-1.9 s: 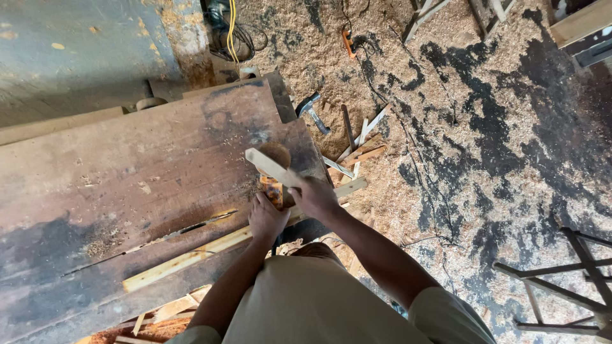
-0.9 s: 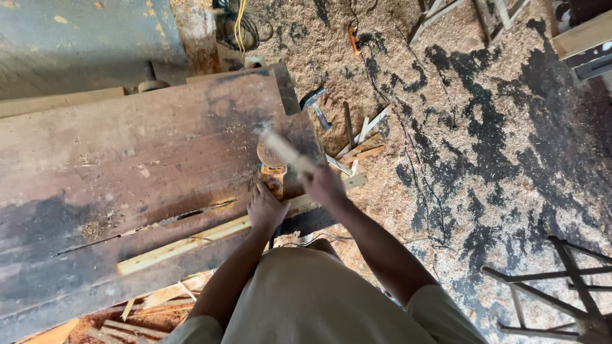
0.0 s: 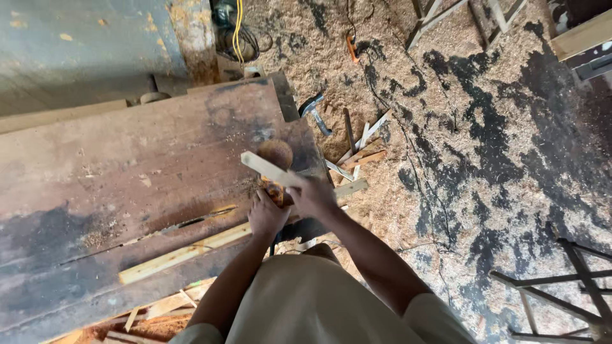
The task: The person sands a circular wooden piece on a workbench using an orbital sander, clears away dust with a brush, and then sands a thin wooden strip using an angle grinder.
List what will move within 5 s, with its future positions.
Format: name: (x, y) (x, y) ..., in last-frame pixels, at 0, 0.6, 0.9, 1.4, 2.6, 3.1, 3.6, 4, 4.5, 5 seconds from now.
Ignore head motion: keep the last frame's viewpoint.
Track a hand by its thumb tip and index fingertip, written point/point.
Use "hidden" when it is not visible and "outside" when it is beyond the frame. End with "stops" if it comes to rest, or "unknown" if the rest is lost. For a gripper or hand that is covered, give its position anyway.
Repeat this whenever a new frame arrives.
wooden-handled wire brush: (272, 172) (295, 144) (294, 146) (295, 148) (293, 159) (290, 154) (289, 162) (279, 160) (280, 159) (298, 152)
right hand: (284, 186)/(285, 168) (304, 169)/(306, 162) (304, 170)/(308, 168) (303, 171)/(306, 164) (305, 178)/(307, 178) (304, 178)/(308, 173) (301, 180)/(300, 168) (296, 178)/(296, 161) (294, 181)/(297, 170) (302, 174)/(302, 170)

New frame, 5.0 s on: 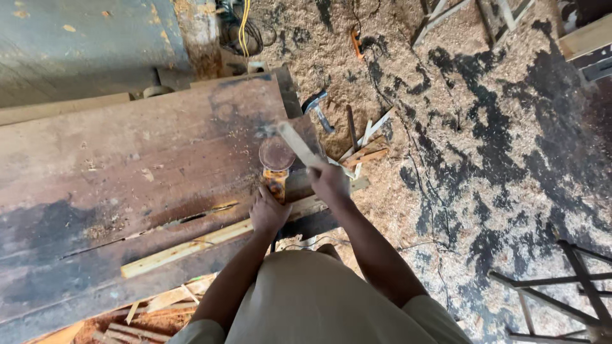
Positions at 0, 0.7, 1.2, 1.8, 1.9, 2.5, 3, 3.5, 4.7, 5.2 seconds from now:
wooden-handled wire brush: (302, 151) (289, 160) (286, 161) (295, 147) (282, 168) (281, 166) (276, 170) (282, 164) (302, 160) (293, 171)
right hand: (306, 173)/(307, 169) (304, 177)/(304, 165) (301, 178)/(302, 162) (303, 177)/(302, 167) (300, 181)/(302, 161) (300, 178)/(299, 161) (293, 181)/(295, 157) (300, 180)/(299, 163) (312, 184)/(314, 176) (308, 186)/(312, 171)

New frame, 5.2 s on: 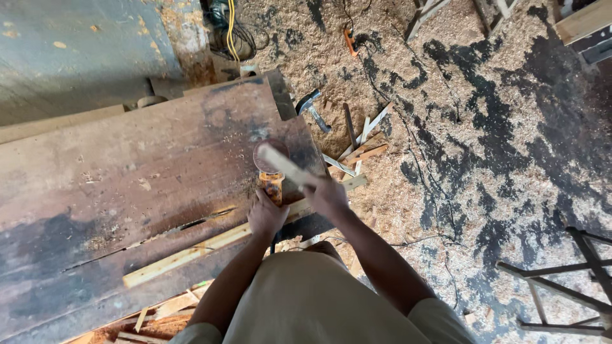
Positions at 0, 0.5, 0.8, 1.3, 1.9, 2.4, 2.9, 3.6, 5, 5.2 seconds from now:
wooden-handled wire brush: (289, 169) (281, 172) (276, 173) (275, 166) (279, 171) (273, 182) (284, 175) (280, 166) (291, 171) (300, 177)
left hand: (286, 203)/(265, 192) (288, 204)/(257, 186) (287, 206)/(264, 194) (288, 206)/(256, 188) (287, 206)/(260, 190) (289, 202)/(263, 191) (290, 200)/(263, 190) (284, 204)/(264, 194) (288, 204)/(274, 170) (289, 204)/(275, 170)
right hand: (305, 184)/(308, 168) (297, 183)/(297, 165) (293, 186)/(295, 166) (293, 188)/(298, 181) (297, 186)/(298, 167) (291, 195)/(291, 172) (296, 193)/(297, 180) (296, 190)/(301, 173) (304, 194)/(310, 176) (316, 199)/(320, 182)

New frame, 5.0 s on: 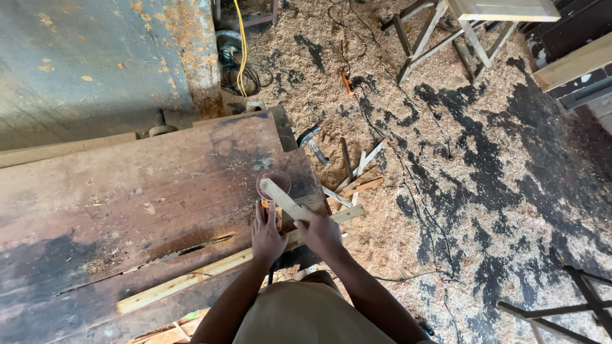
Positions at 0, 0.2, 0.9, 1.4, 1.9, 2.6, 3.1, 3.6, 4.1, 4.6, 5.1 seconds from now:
wooden-handled wire brush: (286, 203) (295, 209) (295, 194) (291, 188) (277, 201) (282, 200) (284, 194) (289, 189) (288, 187) (283, 194) (278, 192)
right hand: (298, 225)/(305, 207) (310, 230)/(314, 213) (309, 216)/(313, 202) (304, 213)/(308, 202) (297, 222)/(299, 204) (294, 219)/(300, 203) (298, 213)/(301, 199) (300, 210)/(307, 196) (303, 211)/(307, 197) (299, 213)/(300, 197) (296, 206)/(295, 190)

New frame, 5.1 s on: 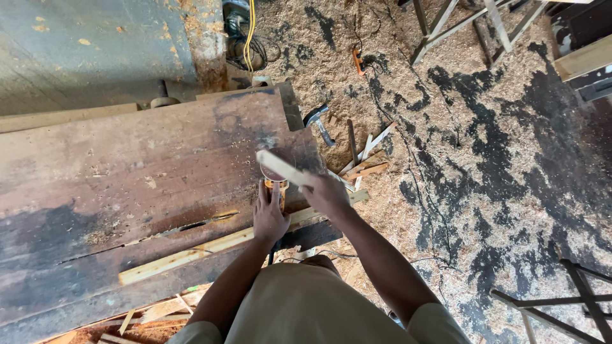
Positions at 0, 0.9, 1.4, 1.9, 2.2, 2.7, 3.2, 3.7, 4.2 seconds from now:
wooden-handled wire brush: (286, 171) (295, 159) (290, 164) (285, 172) (291, 165) (292, 162) (290, 174) (287, 181) (311, 168)
right hand: (304, 186)/(303, 170) (307, 179)/(309, 164) (307, 181)/(307, 165) (302, 183)/(302, 166) (306, 183)/(308, 167) (307, 181)/(309, 163) (308, 189)/(308, 172) (305, 191)/(306, 172) (323, 191)/(326, 178)

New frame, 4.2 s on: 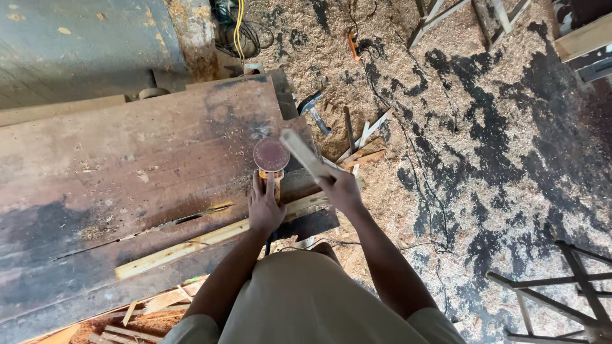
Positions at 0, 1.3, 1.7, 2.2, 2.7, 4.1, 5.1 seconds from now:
wooden-handled wire brush: (306, 158) (300, 181) (321, 160) (275, 183) (261, 202) (137, 182) (137, 182)
orange angle grinder with sanding disc: (270, 183) (270, 188) (272, 187) (277, 194) (277, 194) (258, 190) (353, 196)
left hand: (280, 205)/(268, 170) (285, 208)/(270, 172) (284, 209)/(270, 172) (275, 210)/(280, 201) (265, 215)/(274, 214) (267, 217)/(246, 208) (351, 238)/(333, 213)
right hand: (319, 181)/(322, 167) (314, 198)/(315, 183) (328, 184)/(332, 177) (285, 209)/(290, 187) (269, 230)/(269, 197) (283, 219)/(286, 207) (352, 190)/(342, 184)

